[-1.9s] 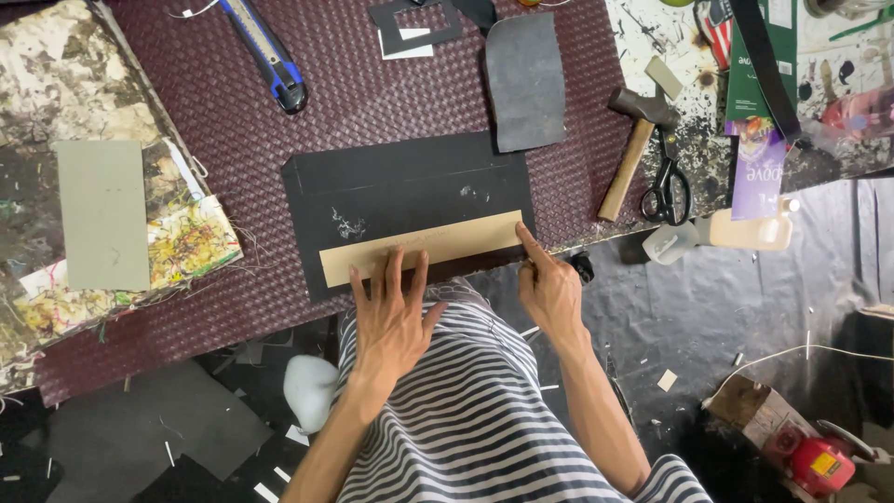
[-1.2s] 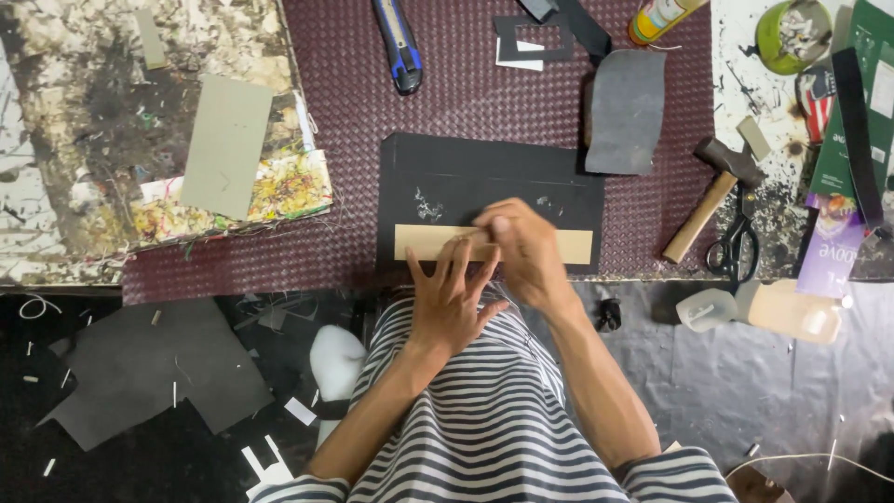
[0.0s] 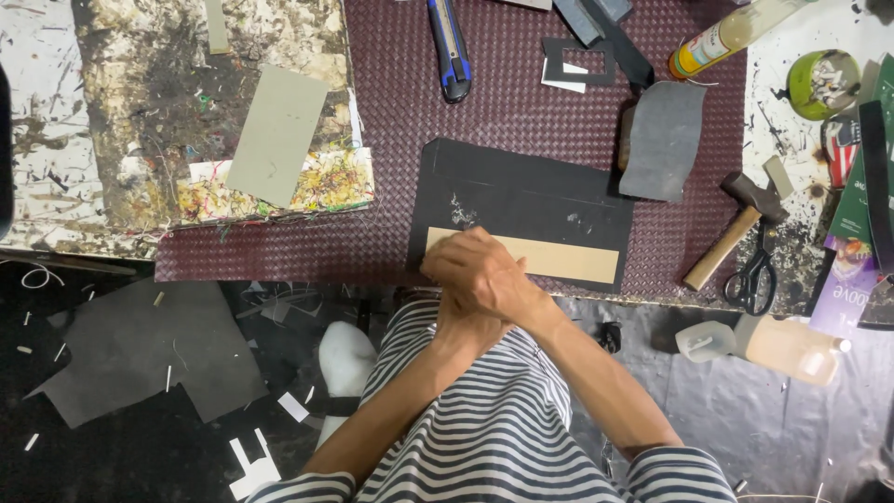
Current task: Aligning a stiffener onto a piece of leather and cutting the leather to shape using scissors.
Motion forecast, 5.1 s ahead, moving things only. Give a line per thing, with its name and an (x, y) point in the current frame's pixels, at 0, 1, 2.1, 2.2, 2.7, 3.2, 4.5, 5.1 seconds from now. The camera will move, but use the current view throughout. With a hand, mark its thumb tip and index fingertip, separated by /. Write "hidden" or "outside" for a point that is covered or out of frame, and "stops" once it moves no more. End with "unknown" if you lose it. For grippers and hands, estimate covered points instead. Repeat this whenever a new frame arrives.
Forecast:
left hand: (525, 303)/(513, 277) (530, 312)/(511, 280) (532, 309)/(524, 263) (529, 308)/(525, 260) (539, 312)/(529, 255) (563, 315)/(535, 270) (574, 303)/(586, 277) (577, 283)/(590, 271)
right hand: (423, 273)/(427, 274) (450, 224)/(447, 224) (573, 244)/(567, 241) (581, 244)/(579, 241) (547, 243)/(548, 242) (627, 257)/(624, 257) (594, 255)/(595, 249) (654, 257)/(649, 255)

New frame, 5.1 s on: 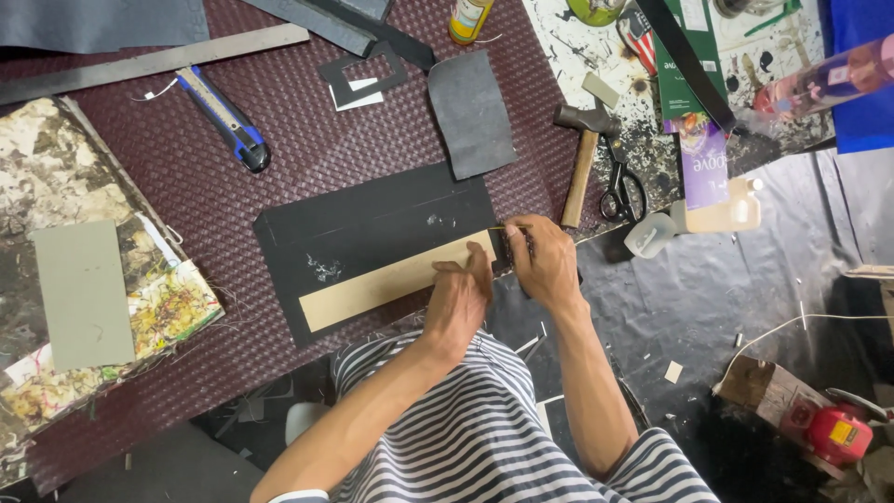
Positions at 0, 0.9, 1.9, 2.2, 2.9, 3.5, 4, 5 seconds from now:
long tan cardboard strip: (398, 279) (396, 279) (390, 282) (373, 285) (365, 287) (354, 290) (349, 292) (422, 272)
thin yellowish marking stick: (514, 228) (509, 257) (512, 266) (504, 267) (507, 272) (504, 271) (501, 269) (444, 290)
left hand: (462, 279)/(470, 261) (463, 274)/(480, 252) (458, 266)/(486, 256) (454, 261)/(481, 259) (453, 259)/(481, 261) (457, 253)/(483, 262) (448, 260)/(473, 259) (396, 281)/(413, 288)
right hand: (511, 227)/(508, 226) (513, 263)/(510, 258) (521, 269)/(519, 266) (502, 273)/(501, 271) (518, 274)/(513, 269) (461, 289)/(461, 289) (504, 268)/(502, 269) (431, 309)/(427, 306)

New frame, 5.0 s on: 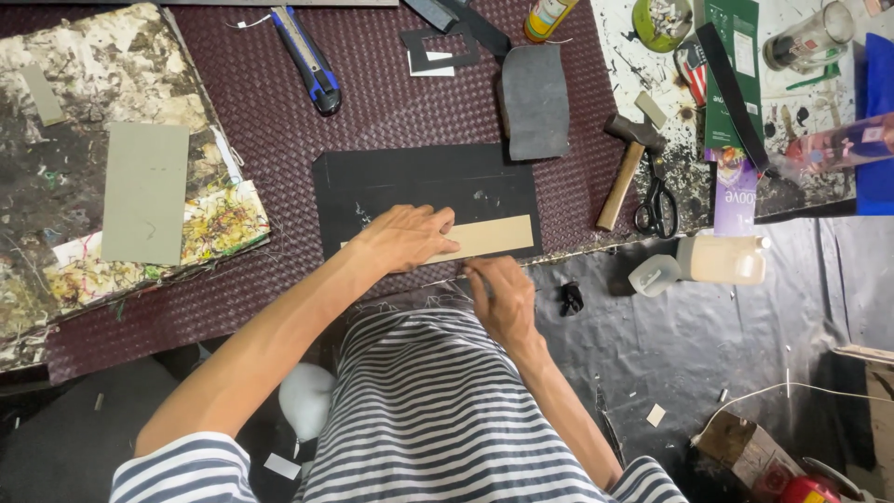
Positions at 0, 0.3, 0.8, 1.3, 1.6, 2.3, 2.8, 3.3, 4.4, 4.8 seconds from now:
long tan cardboard strip: (461, 239) (458, 239) (434, 245) (437, 243) (438, 243) (437, 244) (438, 243) (437, 242) (436, 242) (327, 166)
thin yellowish marking stick: (484, 253) (468, 256) (469, 258) hidden hidden hidden hidden (457, 265) (469, 299) (511, 240)
left hand: (435, 242)/(448, 254) (425, 247)/(450, 254) (386, 252)/(399, 262) (399, 252)/(400, 261) (397, 254)/(408, 263) (384, 250)/(412, 260) (392, 256)/(409, 262) (383, 252)/(407, 261) (372, 272)/(373, 238) (261, 231)/(265, 219)
right hand: (468, 270)/(465, 267) (474, 258)/(470, 254) (474, 260)/(472, 258) (377, 286)/(365, 280) (378, 286)/(368, 279) (383, 290)/(380, 285) (416, 282)/(412, 276) (474, 264)/(467, 262) (482, 304)/(478, 311) (585, 244)/(576, 234)

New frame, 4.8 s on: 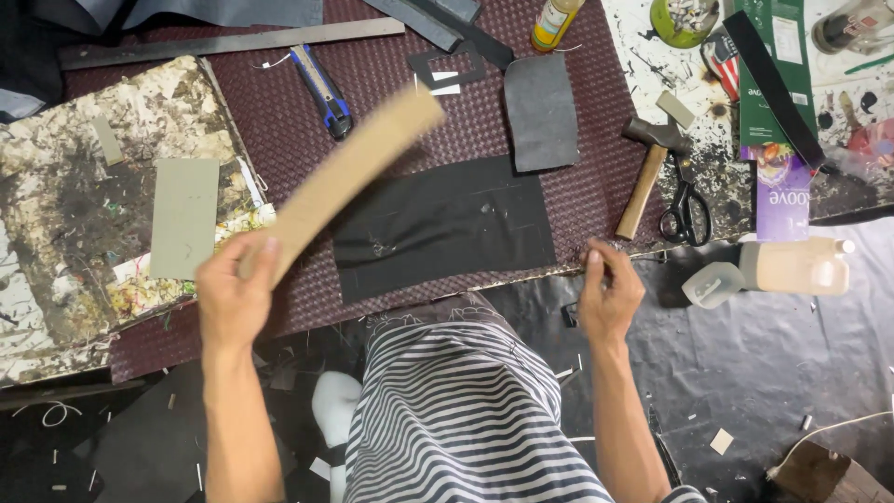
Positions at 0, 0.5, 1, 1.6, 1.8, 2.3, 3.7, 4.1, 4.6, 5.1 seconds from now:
long tan cardboard strip: (335, 184) (171, 167) (169, 177) stops
black rectangular leather sheet: (441, 226) (441, 226) (440, 230) (433, 214) (432, 207) (428, 204) (391, 150) (409, 166) (425, 168) (414, 166)
black scissors: (686, 200) (686, 200) (684, 197) (686, 207) (693, 220) (675, 292) (494, 315) (522, 317) (529, 310) (490, 307)
thin yellowish marking stick: (527, 250) (578, 180) (578, 193) stops
left hand: (275, 247)/(280, 236) (155, 243)/(109, 228) (356, 217)/(314, 189) (343, 165)/(334, 162) (342, 152)/(336, 149) (345, 200)/(343, 162) (439, 238)/(443, 227) (457, 232)/(470, 227) (495, 221)/(490, 201) (478, 198)/(467, 171)
right hand: (597, 252)/(587, 242) (567, 210)/(572, 191) (678, 219)/(697, 206) (682, 247)/(694, 231) (694, 251)/(698, 246) (644, 342)/(654, 331) (501, 343)/(511, 372) (528, 338)/(508, 360) (533, 329)/(503, 349) (492, 331)/(465, 348)

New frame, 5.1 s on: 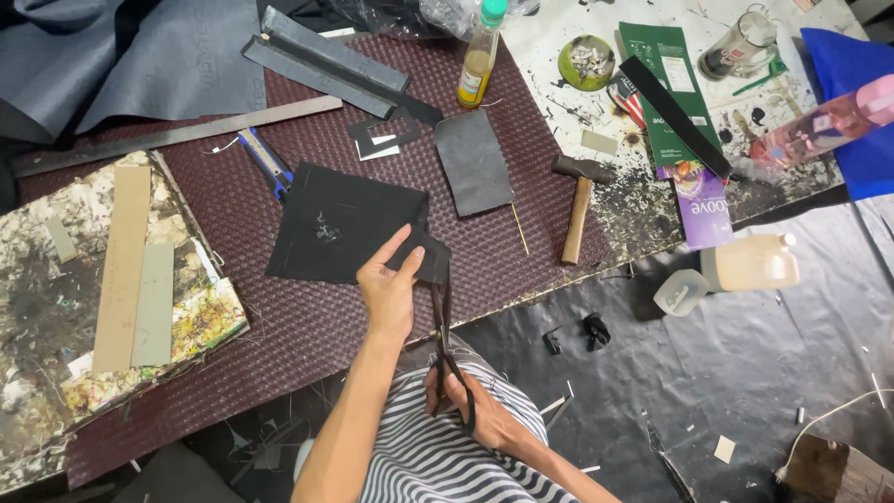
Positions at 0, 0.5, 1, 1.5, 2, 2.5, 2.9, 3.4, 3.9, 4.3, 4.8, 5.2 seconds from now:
black rectangular leather sheet: (360, 226) (365, 231) (376, 238) (379, 240) stops
black scissors: (444, 349) (446, 350) (461, 354) (457, 350) (460, 348) (459, 346) (458, 346) (457, 343) (461, 342) (462, 342) (462, 345) (464, 336)
left hand: (421, 248)/(409, 225) (430, 278)/(417, 256) (449, 292)/(435, 269) (452, 292)/(434, 267) (454, 286)/(435, 262) (453, 284)/(435, 258) (450, 284)/(432, 258) (449, 286)/(431, 260) (452, 293)/(437, 267) stops
right hand: (447, 373)/(428, 393) (446, 370)/(429, 407) (453, 371)/(444, 417) (448, 367)/(438, 402) (451, 367)/(442, 399) (451, 369)/(444, 410) (447, 369)/(442, 409) (445, 368)/(440, 416) (449, 364)/(443, 411) (448, 364)/(444, 414) (447, 367)/(445, 417) (452, 353)/(439, 398)

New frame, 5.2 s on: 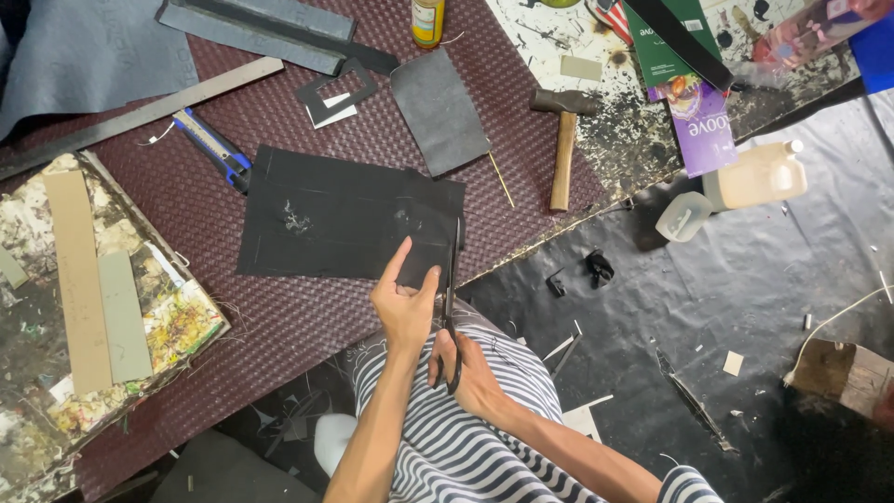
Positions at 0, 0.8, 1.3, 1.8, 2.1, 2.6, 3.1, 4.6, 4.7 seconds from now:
black rectangular leather sheet: (351, 218) (325, 219) (281, 215) (294, 232) (292, 235) (290, 235) (273, 229) (283, 239) (283, 239)
black scissors: (450, 307) (425, 325) (363, 343) (376, 328) (376, 322) (379, 323) (375, 336) (374, 327) (373, 324)
left hand: (434, 269)/(410, 238) (378, 246)/(358, 229) (310, 231)/(283, 197) (312, 254)/(279, 212) (315, 260)/(278, 209) (317, 265)/(279, 208) (302, 258)/(250, 201) (309, 264)/(263, 207) (308, 264)/(260, 206)
right hand: (437, 328)/(432, 373) (428, 350)/(424, 395) (385, 381)/(376, 407) (387, 374)/(395, 373) (389, 375)/(401, 369) (393, 377)/(403, 371) (394, 396)/(401, 382) (385, 378)/(397, 375) (383, 379)/(396, 375)

